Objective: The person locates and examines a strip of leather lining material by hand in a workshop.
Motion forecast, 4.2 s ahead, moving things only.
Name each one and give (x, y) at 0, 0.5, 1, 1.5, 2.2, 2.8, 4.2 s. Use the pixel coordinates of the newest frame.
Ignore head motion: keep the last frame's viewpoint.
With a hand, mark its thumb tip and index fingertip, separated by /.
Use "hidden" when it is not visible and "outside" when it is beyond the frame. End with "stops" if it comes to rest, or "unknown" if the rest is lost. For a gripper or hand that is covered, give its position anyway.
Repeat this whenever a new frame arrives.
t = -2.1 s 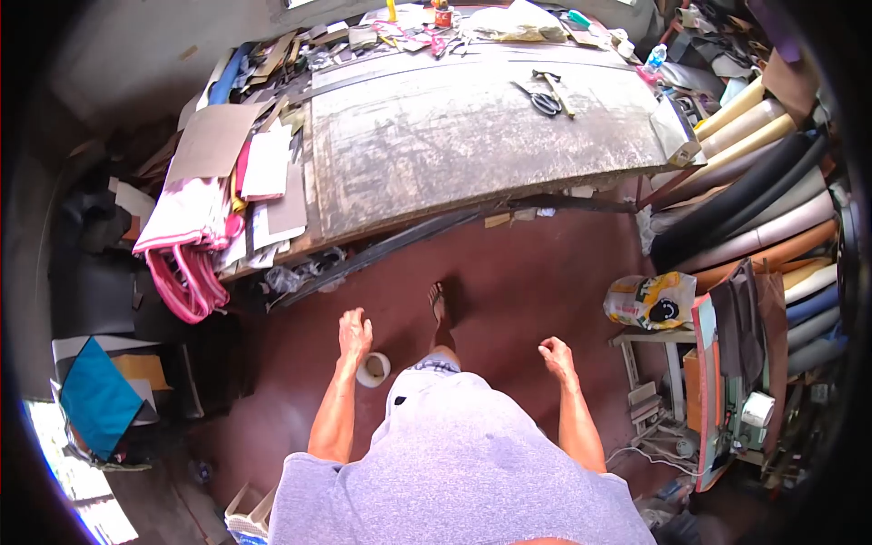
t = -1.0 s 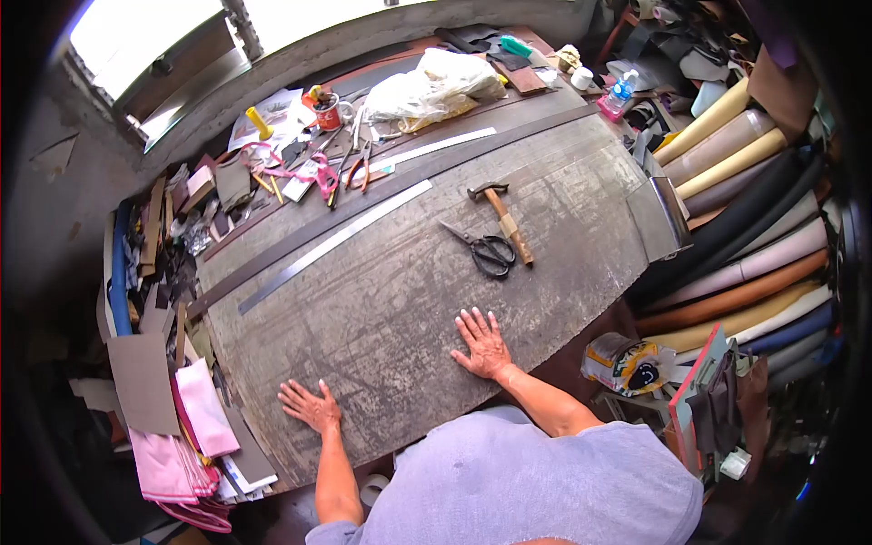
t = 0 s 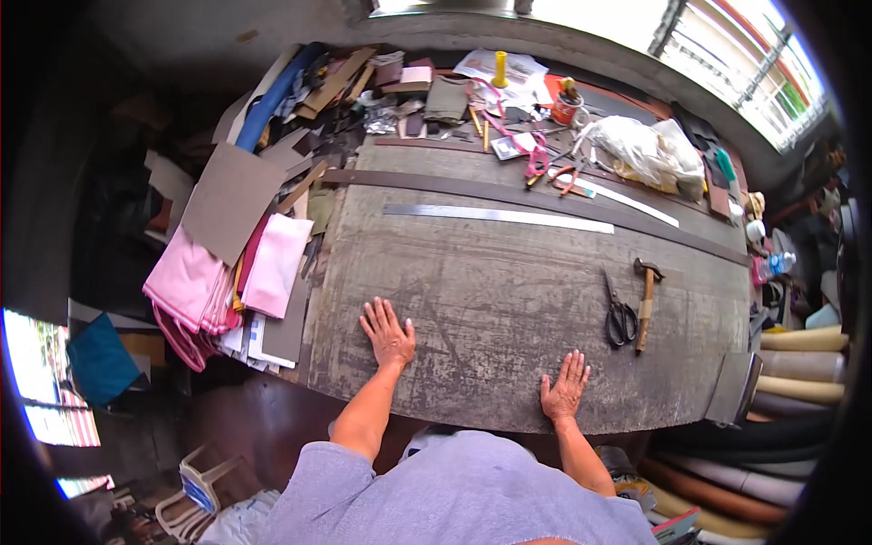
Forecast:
left hand: (407, 321)/(384, 300) (409, 321)/(387, 299) (404, 339)/(394, 318) (404, 487)/(399, 487) outside outside outside

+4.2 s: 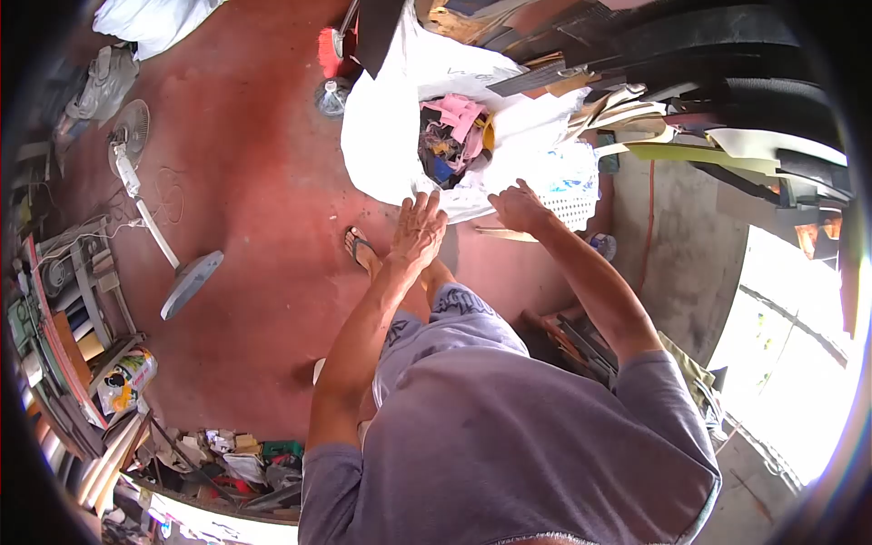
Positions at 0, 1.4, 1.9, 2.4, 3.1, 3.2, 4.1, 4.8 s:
left hand: (437, 226)/(439, 214) (445, 240)/(447, 222) (450, 240)/(451, 224) (437, 240)/(440, 222) (443, 237)/(447, 217) (447, 239)/(449, 218) (430, 217)/(428, 204) (433, 227)/(426, 221)
right hand: (501, 217)/(496, 205) (517, 210)/(509, 210) (520, 214)/(510, 210) (505, 207)/(502, 202) (513, 209)/(505, 209) (515, 212)/(509, 213) (467, 149)/(466, 138) (506, 123)/(507, 124)

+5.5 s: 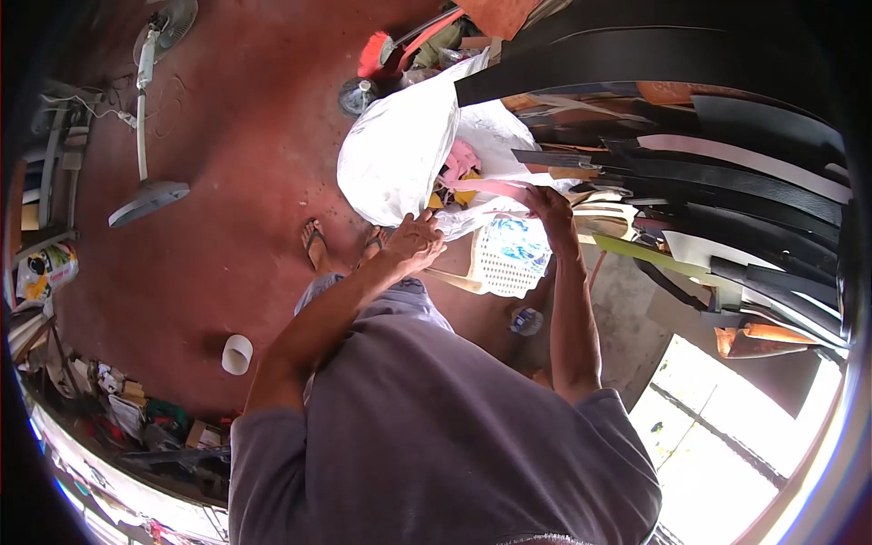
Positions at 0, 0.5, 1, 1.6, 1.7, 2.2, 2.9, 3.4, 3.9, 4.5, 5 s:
pink leather lining strip: (488, 187) (472, 198) (403, 175) (404, 203) (396, 213) (383, 200) (332, 193) (300, 244) (362, 316) (345, 344) (124, 329)
left hand: (437, 247)/(434, 233) (463, 218)/(461, 194) (404, 178)/(415, 188) (359, 169)/(357, 188) (338, 168)/(340, 179) (272, 149)/(278, 157) (215, 146)/(225, 144) (323, 245)/(298, 204) (347, 326)/(346, 298) (270, 325)/(268, 298) (69, 298)/(73, 284)
right hand: (528, 193)/(525, 191) (488, 199)/(482, 205) (477, 197)/(487, 178) (448, 237)/(451, 233) (450, 250)/(451, 243) (494, 248)/(492, 248) (458, 242)/(462, 236) (325, 267)/(330, 236) (369, 322)/(356, 296) (306, 313)/(298, 292) (97, 286)/(107, 289)

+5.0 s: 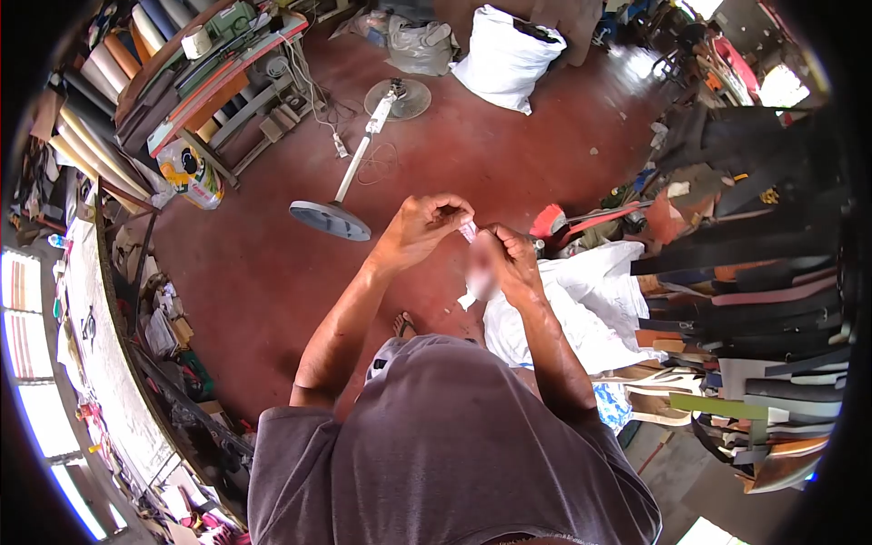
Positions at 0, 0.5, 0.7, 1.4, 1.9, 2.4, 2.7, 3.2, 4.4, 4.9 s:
pink leather lining strip: (478, 266) (423, 214) (428, 191) (487, 103) (501, 70) (490, 20) (506, 11) outside outside outside
left hand: (467, 217)/(468, 215) (403, 168)/(406, 164) (406, 148)/(409, 146) (470, 83)/(474, 82) (485, 40)/(490, 42) (479, 4)/(481, 3) outside outside outside outside
right hand: (481, 232)/(471, 240) (419, 181)/(416, 184) (423, 162)/(422, 167) (484, 87)/(483, 86) (496, 55)/(493, 42) (489, 10)/(484, 14) (503, 1)/(497, 7) (533, 4)/outside (574, 17)/(571, 15) (581, 19)/(579, 19)

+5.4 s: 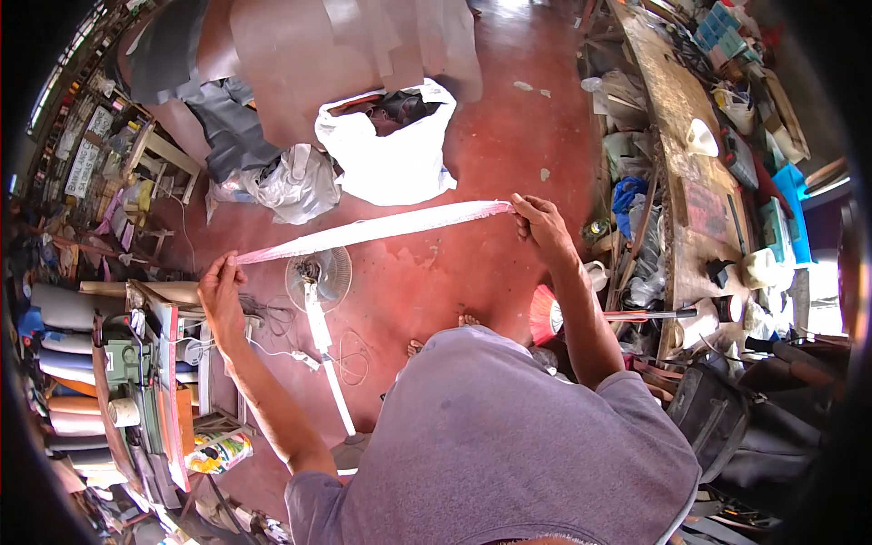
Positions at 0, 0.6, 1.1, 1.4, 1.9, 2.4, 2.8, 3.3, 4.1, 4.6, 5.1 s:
pink leather lining strip: (373, 229) (392, 261) (358, 276) (380, 270) (380, 283) (368, 282) (371, 286) (373, 287) (345, 264) stops
left hand: (231, 257)/(237, 252) (278, 253)/(282, 248) (339, 232)/(340, 227) (324, 242)/(329, 224) (341, 245)/(341, 228) (336, 247)/(333, 232) (328, 249)/(326, 238) stops
right hand: (515, 195)/(517, 216) (514, 224)/(519, 207) (350, 250)/(342, 244) (353, 234)/(340, 247) (351, 239)/(346, 256) (340, 244)/(337, 255) (336, 249)/(337, 248) (336, 248)/(339, 251) (336, 239)/(334, 238) stops

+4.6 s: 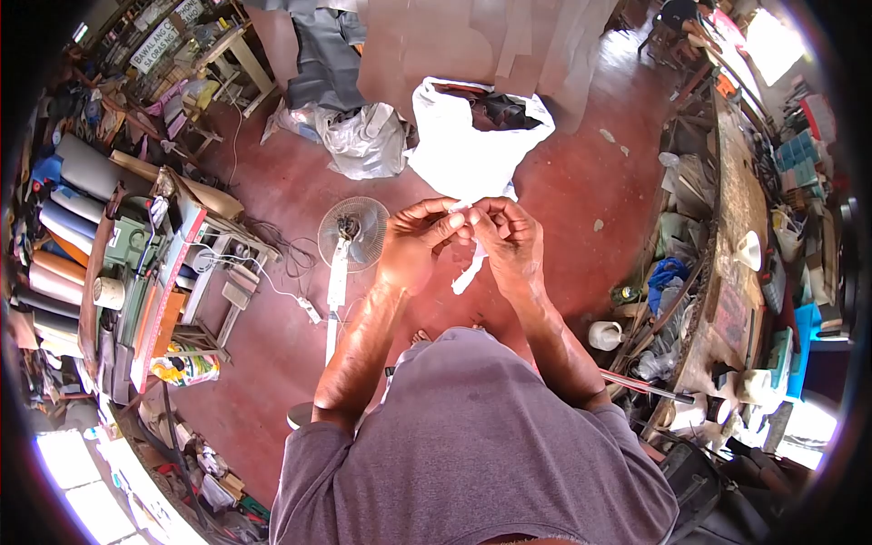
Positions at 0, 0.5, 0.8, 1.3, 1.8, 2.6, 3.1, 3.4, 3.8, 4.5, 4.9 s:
pink leather lining strip: (477, 256) (474, 249) (469, 254) (466, 271) (478, 214) (482, 206) (475, 264) (478, 201) (484, 246) (480, 230) (480, 215)
left hand: (457, 221)/(461, 204) (460, 223)/(463, 207) (457, 216)/(457, 206) (465, 210)/(465, 204) (469, 213)/(470, 209) (474, 207)/(481, 203) (475, 206)/(481, 198) (469, 197)/(474, 196) (471, 189)/(475, 189) (465, 190)/(462, 193) (470, 190)/(468, 191)
right hand: (475, 210)/(472, 209) (475, 215)/(470, 212) (472, 219)/(472, 212) (472, 212)/(482, 210) (481, 223)/(491, 216) (493, 237)/(489, 206) (489, 234)/(487, 202) (489, 235)/(480, 206) (485, 228)/(496, 188) (483, 231)/(489, 218) (488, 227)/(494, 216)

